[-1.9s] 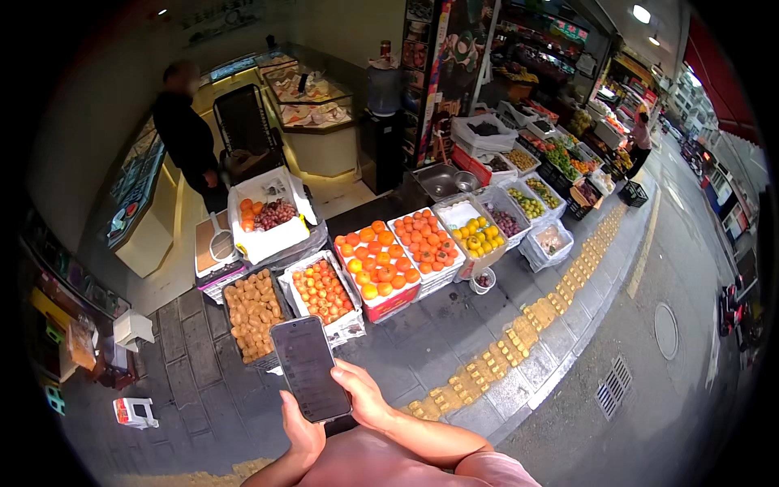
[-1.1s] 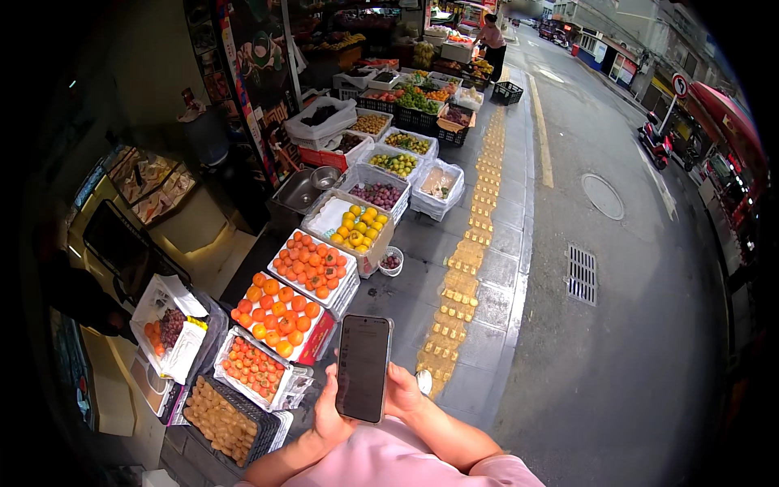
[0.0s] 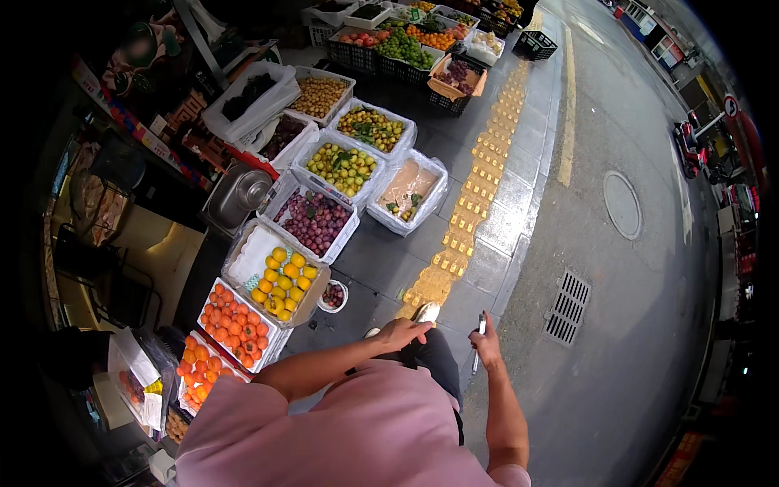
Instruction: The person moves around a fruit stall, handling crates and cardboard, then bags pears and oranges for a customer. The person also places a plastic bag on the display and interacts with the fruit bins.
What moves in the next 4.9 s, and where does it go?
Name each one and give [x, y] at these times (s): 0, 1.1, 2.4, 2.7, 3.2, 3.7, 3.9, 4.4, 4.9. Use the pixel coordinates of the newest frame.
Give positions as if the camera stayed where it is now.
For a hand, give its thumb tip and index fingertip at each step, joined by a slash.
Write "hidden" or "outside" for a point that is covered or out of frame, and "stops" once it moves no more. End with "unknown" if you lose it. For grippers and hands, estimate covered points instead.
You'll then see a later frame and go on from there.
black plastic crate with green liner: [534, 45] [534, 45] [534, 45] [534, 45] [534, 45] [534, 45] [537, 47] [543, 31] [529, 2]
left hand: [429, 325]/[420, 342] [469, 91]/[464, 98] [528, 14]/[525, 17] [523, 16]/[521, 19] [519, 13]/[518, 15] [518, 17]/[515, 20] [518, 16]/[515, 18] [523, 14]/[523, 16] outside
right hand: [471, 335]/[482, 315] [564, 151]/[558, 149] [567, 55]/[571, 61] [564, 30]/[565, 33] [544, 17]/[544, 19] [529, 36]/[530, 38] [529, 38]/[531, 40] [545, 17]/[549, 20] outside

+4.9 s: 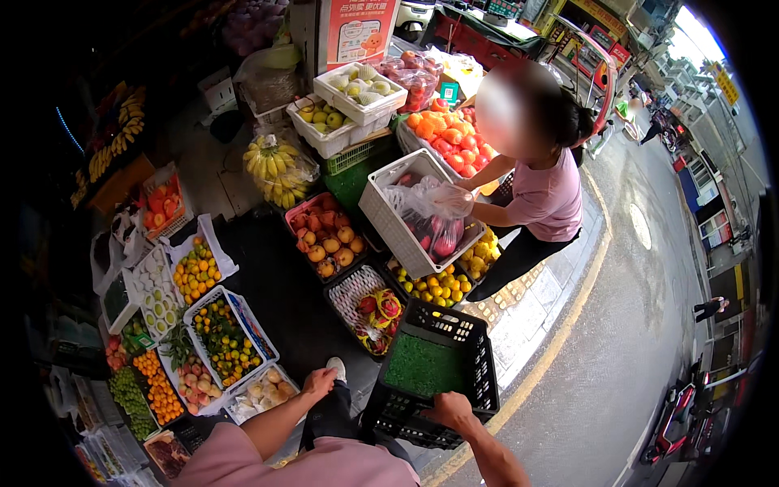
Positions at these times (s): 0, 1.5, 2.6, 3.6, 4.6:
black plastic crate with green liner: [432, 371] [326, 230] [395, 194] [387, 207] [398, 211]
white plastic crate: [420, 214] [416, 218] [504, 359] [476, 367] [483, 364]
brown cardboard sheet: hidden [416, 219] [500, 378] hidden [484, 385]
left hand: [335, 370]/[334, 377] [276, 256]/[275, 251] [359, 203]/[355, 201] [380, 221]/[379, 230] [375, 218]/[376, 226]
right hand: [425, 414]/[439, 407] [440, 256]/[441, 259] [506, 411]/[508, 418] [488, 405]/[488, 412] [497, 420]/[497, 426]

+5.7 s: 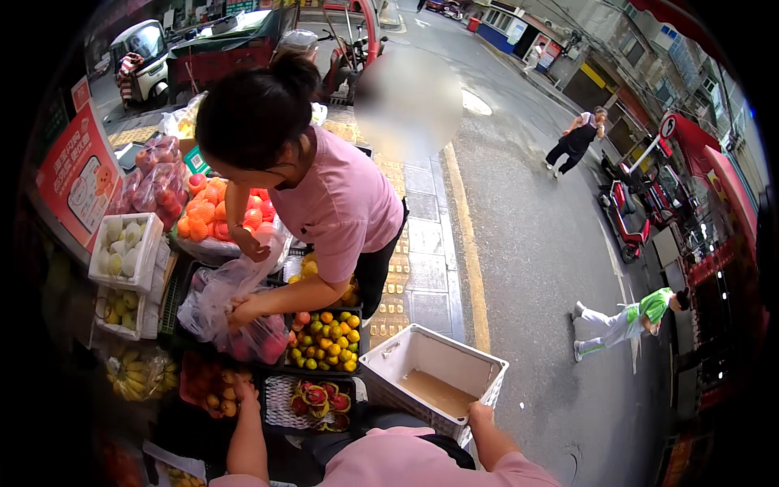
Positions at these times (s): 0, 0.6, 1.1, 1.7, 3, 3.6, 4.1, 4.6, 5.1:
white plastic crate: [432, 382] [420, 370] [421, 405] outside hidden hidden hidden hidden hidden
brown cardboard sheet: [436, 393] hidden hidden outside hidden hidden hidden hidden hidden
left hand: [238, 373]/[242, 373] [284, 453]/[293, 456] outside outside unknown
right hand: [474, 409]/[478, 412] [453, 381]/[453, 375] [447, 382]/[453, 381] [459, 463]/[445, 452] unknown

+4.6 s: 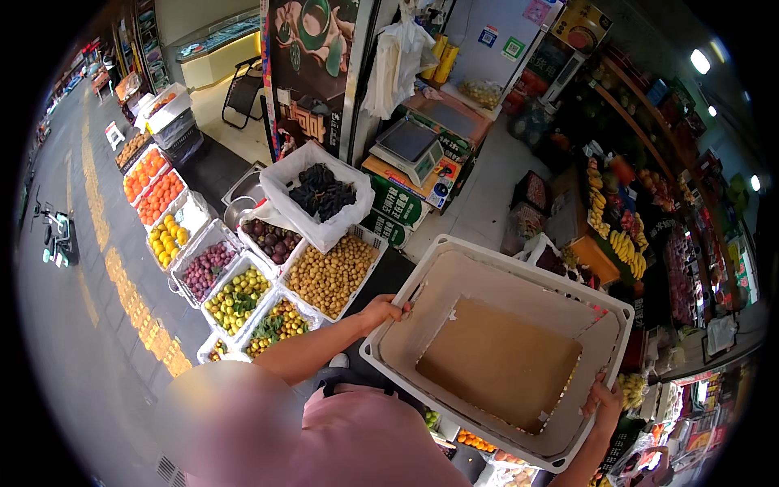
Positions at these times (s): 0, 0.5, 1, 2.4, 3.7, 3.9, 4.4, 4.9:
white plastic crate: [497, 351] [538, 262] [548, 177] [440, 128] [421, 125] [420, 125] [428, 119] [436, 124]
brown cardboard sheet: [499, 364] [541, 273] [551, 174] [439, 131] [420, 139] [419, 140] [422, 138] [411, 130]
left hand: [399, 320]/[408, 311] [472, 216]/[474, 218] [406, 184]/[406, 188] [423, 135]/[423, 142] [403, 132]/[402, 140] [404, 132]/[402, 141] [396, 129]/[391, 142] [386, 135]/[375, 155]
right hand: [600, 383]/[600, 376] [612, 231]/[610, 232] [579, 123]/[579, 126] [476, 74]/[471, 73] [445, 93]/[445, 94] [441, 92]/[443, 95] [469, 91]/[467, 94] [451, 162]/[450, 162]

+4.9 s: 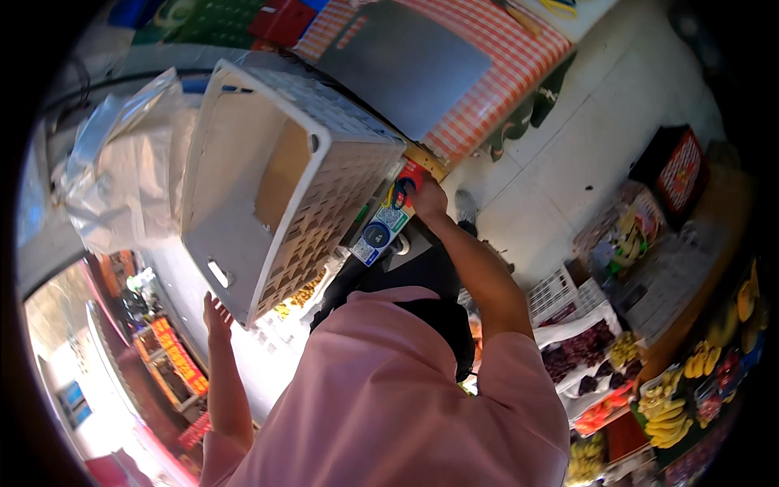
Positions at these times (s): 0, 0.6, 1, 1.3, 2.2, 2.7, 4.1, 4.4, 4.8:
white plastic crate: [286, 189] [286, 189] [286, 189] [286, 189] [286, 189] [281, 190] [263, 190] [275, 183] [262, 236]
brown cardboard sheet: [282, 174] hidden hidden hidden hidden [287, 173] [303, 181] [310, 181] [287, 226]
left hand: [207, 292]/[220, 296] [180, 293]/[187, 301] [175, 278]/[181, 287] [180, 275]/[186, 284] [202, 277]/[213, 279] [208, 282]/[221, 282] [226, 273]/[232, 274] [223, 273]/[226, 277] [226, 340]/[227, 341]
right hand: [408, 185]/[421, 173] [373, 184]/[400, 155] [373, 183]/[402, 153] [371, 182]/[402, 151] [413, 180]/[424, 180] [402, 178]/[409, 172] [268, 92]/[293, 84] [263, 82]/[274, 85] [188, 211]/[197, 213]

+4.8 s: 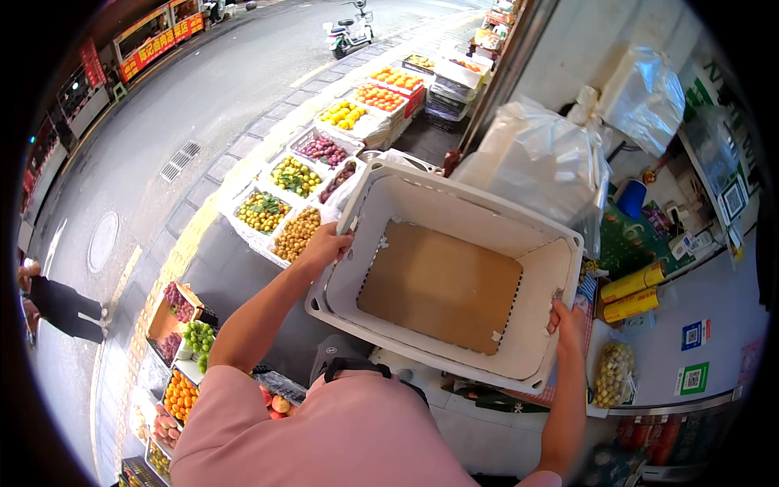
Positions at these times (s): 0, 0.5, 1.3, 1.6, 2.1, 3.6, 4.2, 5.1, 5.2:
white plastic crate: [446, 275] [289, 252] [160, 265] [146, 263] [115, 235] [56, 213] [52, 225] [45, 241] [44, 240]
brown cardboard sheet: [439, 286] [258, 265] [153, 241] [138, 237] [105, 209] [70, 218] [63, 235] [49, 251] [48, 253]
left hand: [351, 238]/[349, 240] [192, 267]/[193, 272] [123, 344]/[125, 346] [117, 337]/[118, 338] [98, 296]/[99, 296] [73, 233]/[68, 237] [59, 249]/[56, 254] [52, 263]/[50, 264] [51, 264]/[48, 266]
right hand: [556, 300]/[554, 307] [374, 205]/[377, 209] [167, 174]/[173, 175] [136, 184]/[140, 185] [100, 168]/[104, 169] [50, 198]/[50, 201] [42, 207]/[42, 211] [41, 227]/[40, 232] [40, 224]/[40, 229]

